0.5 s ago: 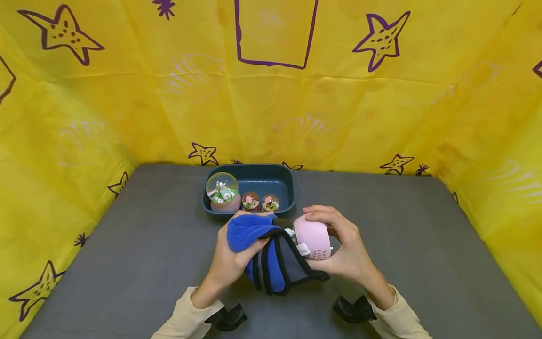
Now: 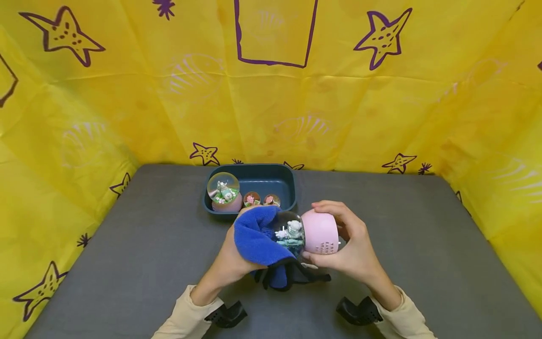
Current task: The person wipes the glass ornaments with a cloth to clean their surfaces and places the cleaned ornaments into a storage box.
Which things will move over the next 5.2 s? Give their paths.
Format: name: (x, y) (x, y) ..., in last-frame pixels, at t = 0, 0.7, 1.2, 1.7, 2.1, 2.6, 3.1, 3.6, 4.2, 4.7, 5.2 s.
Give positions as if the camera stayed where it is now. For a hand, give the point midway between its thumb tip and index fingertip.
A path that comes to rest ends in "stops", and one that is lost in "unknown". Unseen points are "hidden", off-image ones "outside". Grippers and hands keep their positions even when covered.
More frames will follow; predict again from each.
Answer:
left hand: (268, 234) (255, 232) (268, 236) (261, 233) (272, 241) (267, 232) (267, 235) (270, 239) (265, 231) (267, 236) (270, 239)
right hand: (308, 236) (309, 237) (309, 232) (307, 241) (304, 245) (305, 246) (306, 248) (305, 244) (307, 235) (307, 237) (306, 229)

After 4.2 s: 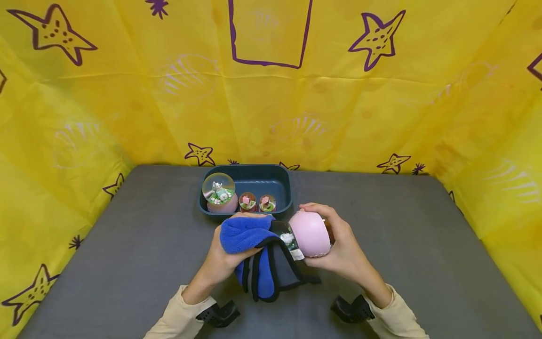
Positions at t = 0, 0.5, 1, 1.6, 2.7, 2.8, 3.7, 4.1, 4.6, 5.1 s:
snow globe with pink base: (300, 237) (298, 237) (296, 233) (297, 239) (298, 242) (299, 238) (301, 237) (294, 243) (296, 252) (296, 255)
blue cloth with black trim: (258, 250) (256, 250) (260, 252) (260, 255) (257, 261) (257, 260) (258, 252) (264, 258) (263, 258) (263, 265)
left hand: (260, 232) (262, 237) (265, 240) (266, 246) (258, 249) unknown
right hand: (302, 236) (303, 238) (301, 229) (301, 231) (304, 238) (305, 232) (300, 234) (293, 243) (289, 259) (294, 266)

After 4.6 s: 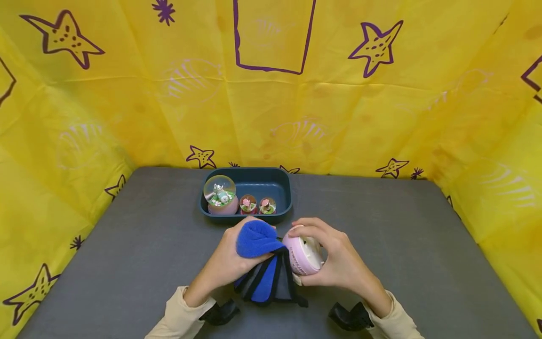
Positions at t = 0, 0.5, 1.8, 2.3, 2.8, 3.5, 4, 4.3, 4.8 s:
snow globe with pink base: (296, 252) (297, 255) (298, 254) (299, 247) (300, 231) (289, 226) (294, 234) (294, 235) (296, 223)
blue cloth with black trim: (264, 258) (264, 265) hidden hidden hidden (251, 244) (259, 249) (253, 247) (263, 250)
right hand: (290, 259) (295, 266) (306, 250) (309, 246) (309, 231) (301, 229) (305, 239) (302, 240) (301, 231)

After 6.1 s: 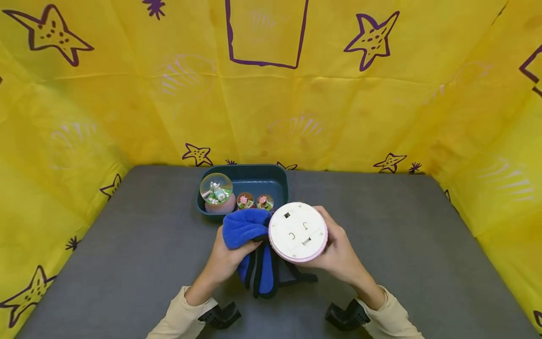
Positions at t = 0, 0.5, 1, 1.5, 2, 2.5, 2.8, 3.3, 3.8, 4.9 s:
snow globe with pink base: (299, 234) (295, 241) (295, 242) (298, 235) (293, 244) (291, 246) (293, 242) (293, 238) (288, 233) (289, 235)
blue cloth with black trim: (256, 246) (250, 248) (256, 254) (238, 233) (257, 256) (258, 253) (251, 245) (263, 256) (257, 251) (253, 244)
left hand: (261, 233) (255, 243) (256, 232) (238, 218) (266, 238) (260, 232) (247, 222) (268, 240) (259, 235) (252, 226)
right hand: (292, 237) (289, 244) (286, 243) (295, 237) (287, 244) (283, 249) (285, 245) (289, 240) (289, 233) (291, 238)

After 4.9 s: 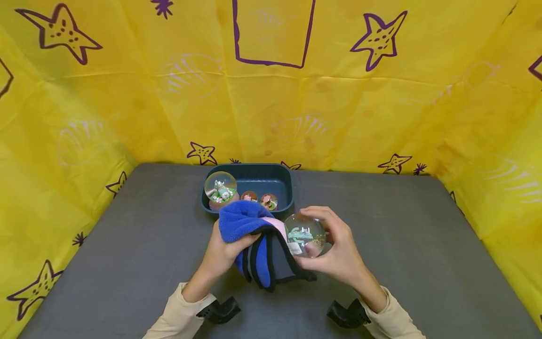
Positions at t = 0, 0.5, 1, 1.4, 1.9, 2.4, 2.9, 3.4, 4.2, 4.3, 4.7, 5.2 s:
blue cloth with black trim: (257, 242) (258, 241) (257, 252) (250, 237) (245, 247) (261, 247) (233, 221) (245, 238) (259, 250) (259, 250) (257, 247) (261, 244)
left hand: (257, 224) (253, 223) (264, 237) (248, 218) (250, 231) (265, 234) (223, 202) (242, 218) (257, 229) (260, 237) (260, 237) (262, 231)
right hand: (296, 237) (296, 239) (298, 236) (298, 239) (306, 229) (301, 237) (296, 236) (302, 232) (292, 250) (292, 249) (296, 238) (296, 238)

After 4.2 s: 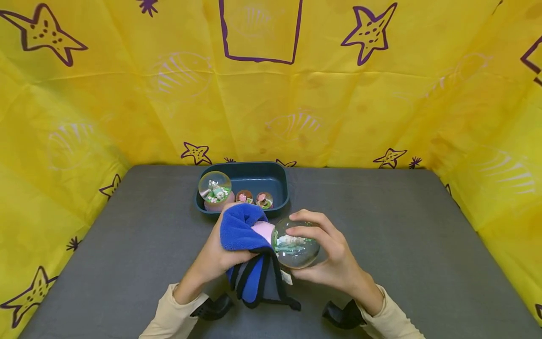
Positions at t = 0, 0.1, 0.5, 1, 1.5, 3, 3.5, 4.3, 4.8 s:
blue cloth with black trim: (252, 250) (253, 250) (249, 248) (254, 245) (238, 236) (248, 253) (250, 255) (255, 248) (226, 229)
left hand: (250, 229) (253, 237) (252, 237) (254, 231) (238, 219) (255, 237) (256, 239) (260, 235) (221, 210)
right hand: (284, 250) (285, 249) (288, 237) (289, 237) (294, 245) (294, 237) (296, 233) (289, 239) (293, 235)

